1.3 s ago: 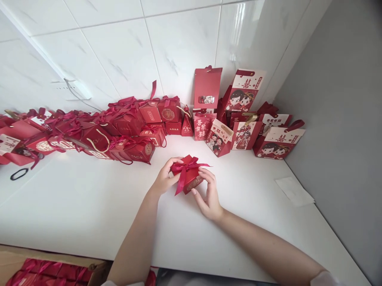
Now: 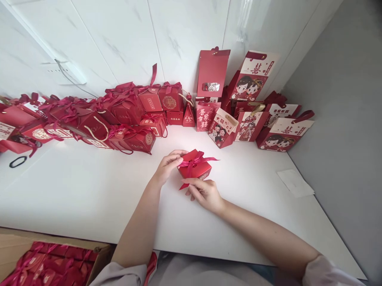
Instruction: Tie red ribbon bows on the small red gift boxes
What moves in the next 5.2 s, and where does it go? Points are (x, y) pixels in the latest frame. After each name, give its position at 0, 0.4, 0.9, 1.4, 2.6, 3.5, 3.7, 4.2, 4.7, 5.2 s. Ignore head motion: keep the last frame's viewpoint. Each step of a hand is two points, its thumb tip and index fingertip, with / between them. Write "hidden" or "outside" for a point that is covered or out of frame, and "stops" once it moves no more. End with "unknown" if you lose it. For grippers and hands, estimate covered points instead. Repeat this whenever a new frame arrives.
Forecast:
small red gift box with ribbon bow: (195, 166) (190, 172) (190, 171) (193, 174) (194, 172) (194, 172) (193, 172) (194, 172) (194, 173) (196, 174)
left hand: (183, 158)/(185, 166) (182, 156)/(184, 162) (189, 164)/(176, 167) (188, 165)/(184, 150) (178, 177)/(177, 187) (183, 174)/(185, 172) (183, 173)/(184, 173) (178, 176)/(185, 175) (180, 180)/(187, 172) (185, 178)/(180, 189)
right hand: (190, 185)/(183, 184) (196, 187)/(194, 194) (193, 189)/(196, 197) (199, 152)/(199, 157) (199, 162)/(202, 169) stops

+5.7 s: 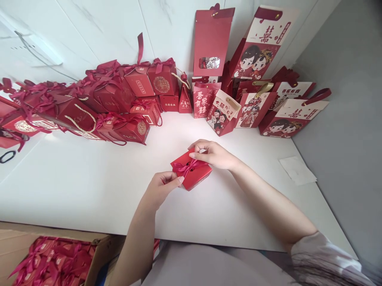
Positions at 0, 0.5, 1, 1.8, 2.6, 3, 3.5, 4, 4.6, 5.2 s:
small red gift box with ribbon bow: (192, 168) (192, 171) (193, 170) (193, 170) (192, 170) (192, 170) (192, 169) (192, 168) (192, 169) (184, 161)
left hand: (184, 177)/(177, 189) (168, 170)/(162, 167) (175, 166)/(180, 164) (185, 176)/(179, 169) (182, 163)/(179, 170) (182, 162)/(178, 170) (182, 163)/(178, 170) (182, 165)/(178, 170) (181, 162)/(176, 169) (175, 157)/(173, 164)
right hand: (190, 154)/(198, 159) (192, 148)/(195, 157) (203, 152)/(211, 160) (213, 161)/(208, 165) (202, 170)/(207, 171) (203, 166)/(207, 171) (206, 167)/(210, 169) (201, 169)/(221, 177) (205, 181)/(217, 187) (192, 159)/(204, 171)

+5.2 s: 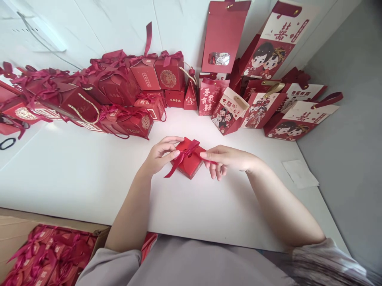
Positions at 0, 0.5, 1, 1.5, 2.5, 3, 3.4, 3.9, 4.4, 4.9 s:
small red gift box with ribbon bow: (189, 157) (189, 157) (186, 159) (188, 161) (194, 168) (192, 156) (192, 157) (186, 161) (188, 162) (191, 167)
left hand: (180, 152)/(177, 160) (178, 149)/(172, 159) (179, 152)/(170, 158) (184, 164)/(178, 159) (187, 158)/(182, 166) (185, 149)/(183, 158) (185, 148)/(183, 157) (183, 146)/(187, 150) (189, 152)/(178, 158) (194, 171)/(184, 160)
right hand: (197, 156)/(208, 169) (204, 156)/(210, 169) (201, 157)/(210, 169) (204, 157)/(212, 169) (204, 158)/(206, 158) (178, 179)/(173, 172) (180, 178)/(182, 182) (184, 181)/(179, 185) (192, 187)/(186, 192) (209, 160)/(205, 161)

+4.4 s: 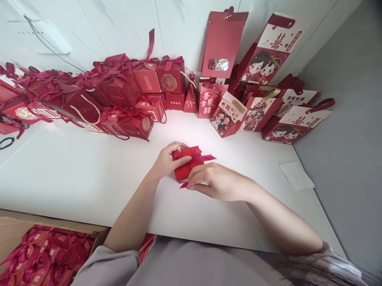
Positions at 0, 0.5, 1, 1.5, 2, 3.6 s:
small red gift box with ribbon bow: (188, 163) (191, 168) (191, 169) (192, 166) (192, 166) (205, 139)
left hand: (189, 154)/(178, 159) (194, 172)/(184, 161) (192, 165)/(186, 163) (193, 163)/(189, 163) (181, 183)/(186, 145) (191, 138)/(195, 137)
right hand: (191, 187)/(186, 193) (209, 161)/(205, 162) (209, 164)/(207, 157) (209, 174)/(201, 139) (216, 169)/(206, 148) (217, 145)/(216, 131)

